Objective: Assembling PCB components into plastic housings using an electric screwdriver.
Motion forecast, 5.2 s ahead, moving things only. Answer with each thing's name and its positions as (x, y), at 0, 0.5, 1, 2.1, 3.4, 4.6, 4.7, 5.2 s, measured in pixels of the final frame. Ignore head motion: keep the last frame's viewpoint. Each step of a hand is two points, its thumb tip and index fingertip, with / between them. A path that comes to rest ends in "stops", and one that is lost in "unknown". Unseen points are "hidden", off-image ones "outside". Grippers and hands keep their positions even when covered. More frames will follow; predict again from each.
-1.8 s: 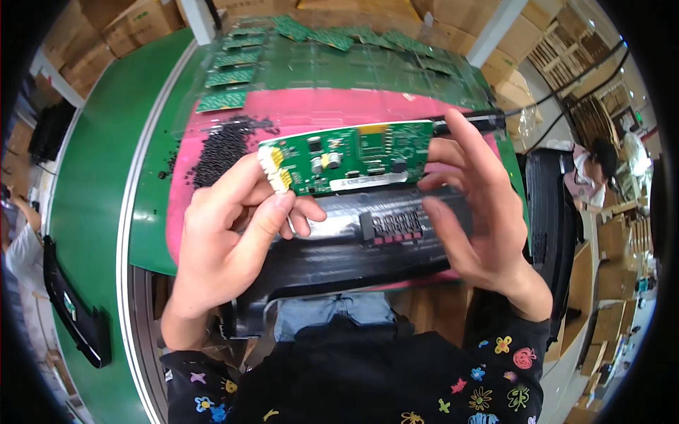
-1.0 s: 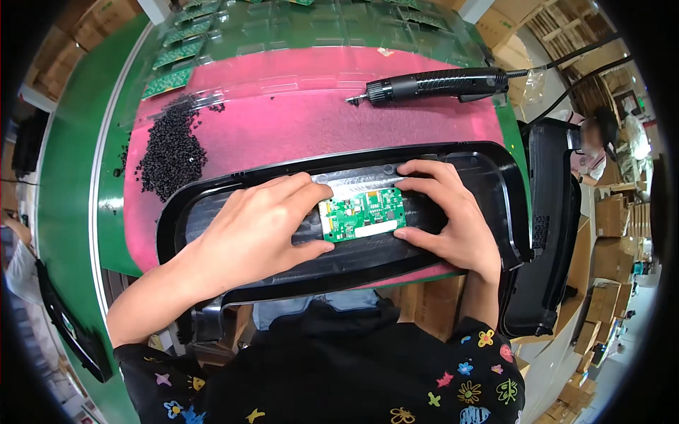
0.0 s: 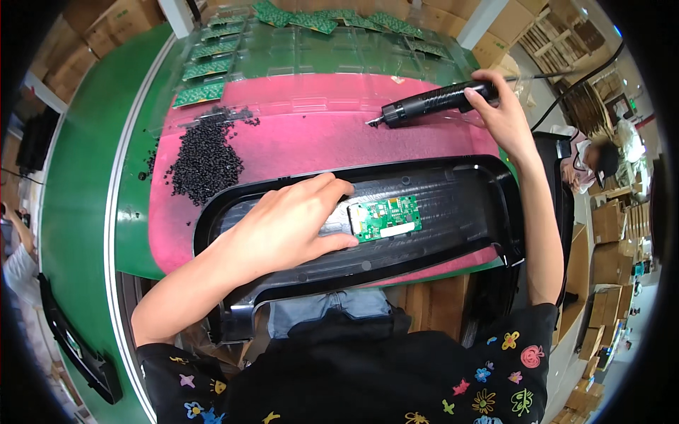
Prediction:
black electric screwdriver: (437, 102) (475, 93) (489, 179) (491, 256) (496, 142) (457, 201) (446, 171) (433, 146)
left hand: (347, 241)/(347, 193) (355, 209)/(356, 168) (362, 254)/(343, 242) (365, 259)/(365, 241) (351, 241)/(344, 233) (350, 241)/(340, 226) (345, 218)/(334, 213) (336, 196)/(325, 195)
right hand: (469, 93)/(479, 76) (531, 52)/(463, 27) (609, 156)/(507, 101) (571, 330)/(581, 250) (503, 138)/(464, 126) (603, 223)/(533, 136) (580, 187)/(472, 119) (461, 151)/(398, 124)

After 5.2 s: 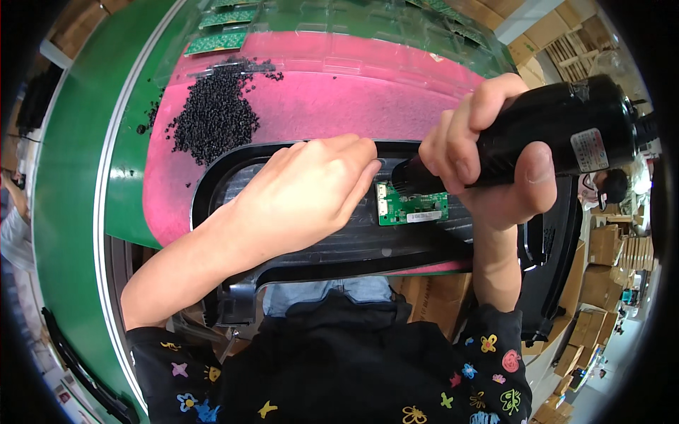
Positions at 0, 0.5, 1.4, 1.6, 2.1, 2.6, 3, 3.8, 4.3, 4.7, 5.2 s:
black electric screwdriver: (515, 138) (521, 168) (533, 259) (535, 262) (531, 235) (518, 231) (516, 207) (563, 240) (558, 213) (561, 194) (485, 100)
left hand: (369, 171)/(355, 168) (361, 193)/(361, 181) (388, 216)/(390, 206) (389, 213)/(393, 205) (371, 189)/(361, 188) (373, 180)/(364, 179) (367, 206)/(363, 190) (383, 241)/(406, 187) (368, 229)/(396, 180) (275, 161)/(272, 144) (208, 294)/(248, 269)
right hand: (554, 153)/(471, 103) (578, 195)/(505, 121) (581, 359)/(609, 279) (585, 362)/(616, 278) (579, 324)/(550, 212) (551, 327)/(509, 210) (529, 267)/(470, 169) (609, 319)/(598, 220) (599, 234)/(552, 179) (592, 203)/(538, 156) (549, 128)/(540, 108)

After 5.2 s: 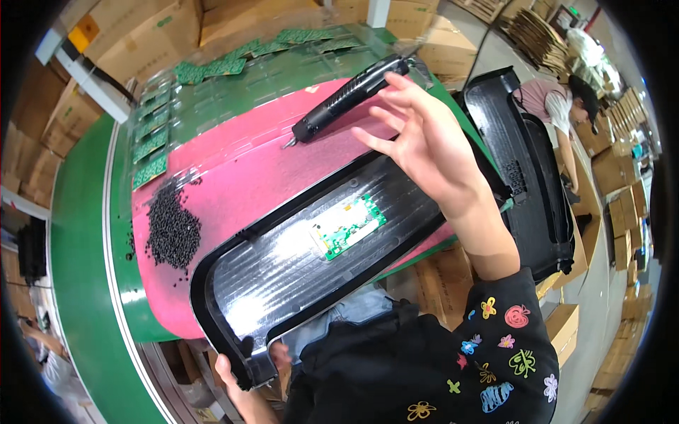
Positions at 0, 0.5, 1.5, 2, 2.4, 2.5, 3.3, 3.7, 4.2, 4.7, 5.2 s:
green circuit board: (348, 226) (104, 238) (93, 376) stops
black plastic housing: (329, 242) (104, 214) (100, 379) stops
black plastic housing: (515, 164) (515, 164) (492, 152) (333, 250) (321, 247) stops
green circuit board: hidden hidden (286, 39) (286, 39) (249, 53) (247, 53) (269, 236) (316, 190) (337, 229) (334, 229) (329, 224)
left hand: (217, 356)/(247, 330) (140, 404)/(135, 370) (166, 338)/(134, 301) (214, 310)/(209, 297) (203, 290)/(196, 290) (203, 290)/(197, 290) (248, 277)/(221, 220) (284, 240)/(268, 175) (310, 263)/(304, 223) (311, 263)/(305, 221) (215, 227)/(206, 213)
right hand: (399, 90)/(387, 77) (538, 131)/(549, 116) (567, 152)/(561, 157) (349, 208)/(341, 193) (247, 75)/(236, 54) (247, 73)/(238, 57) (303, 194)/(279, 188) (366, 207)/(353, 145) (378, 234)/(362, 196) (378, 232)/(361, 197) (411, 159)/(408, 104)

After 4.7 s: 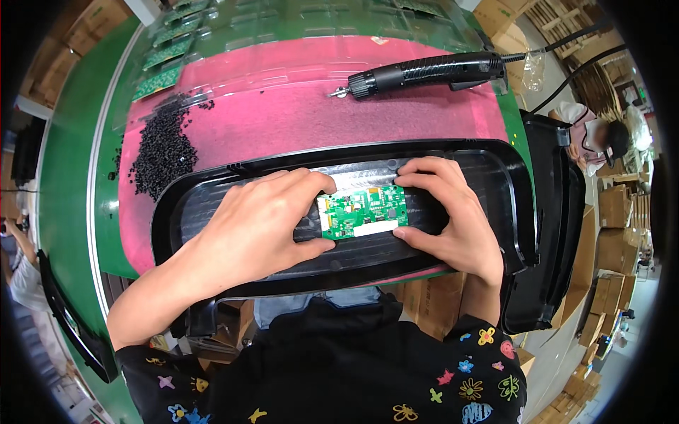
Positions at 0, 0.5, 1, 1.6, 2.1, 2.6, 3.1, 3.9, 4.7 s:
black electric screwdriver: (424, 74) (424, 74) (408, 33) (521, 234) (490, 382) (513, 140) (501, 132) (470, 190) (392, 280)
left hand: (322, 242)/(331, 191) (216, 170)/(209, 149) (176, 167)/(176, 153) (266, 209)/(259, 198) (323, 227)/(326, 210) (304, 197)/(304, 189) (318, 232)/(311, 218) (322, 229)/(318, 210) (319, 232)/(312, 210)
right hand: (408, 230)/(406, 185) (478, 166)/(499, 106) (452, 0)/outside unknown

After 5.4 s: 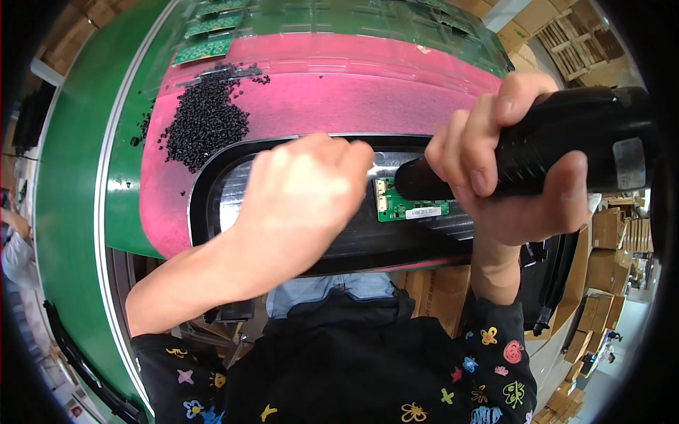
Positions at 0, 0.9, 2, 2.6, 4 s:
black electric screwdriver: (525, 148) (508, 127) (529, 213) (519, 202) (549, 201)
left hand: (348, 171)/(354, 161) (359, 179)/(354, 171) (372, 200)/(377, 182) (376, 171)/(351, 174) (377, 223)/(384, 207)
right hand: (602, 170)/(506, 97) (514, 136)/(444, 88) (584, 283)/(546, 187) (486, 267)/(453, 179) (580, 220)/(551, 168)

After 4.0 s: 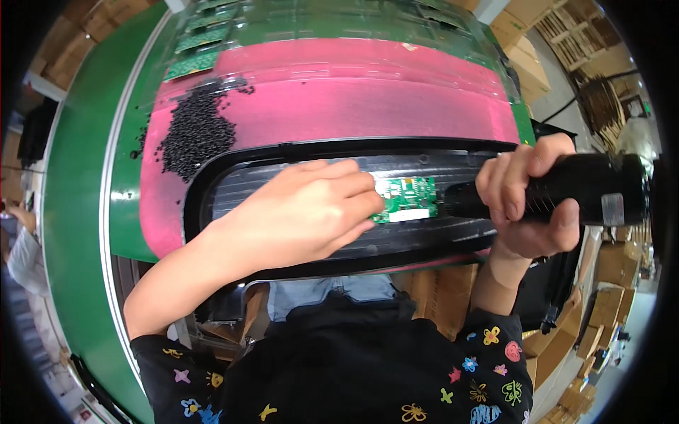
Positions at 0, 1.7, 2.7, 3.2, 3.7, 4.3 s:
black electric screwdriver: (543, 193) (451, 100) stops
black plastic housing: (366, 214) (160, 102) (66, 314) stops
green circuit board: (404, 198) (113, 161) (60, 311) stops
black plastic housing: hidden (570, 281) (609, 228) (391, 228) (373, 210) (373, 210)
left hand: (361, 224)/(367, 207) (112, 354)/(110, 323) (98, 298)/(101, 264) (236, 266)/(231, 266) (215, 227)/(198, 240) (210, 224)/(194, 237)
right hand: (574, 211)/(539, 156) (598, 218)/(611, 201) (632, 250)/(627, 237) (458, 274)/(448, 272) (428, 9)/outside outside

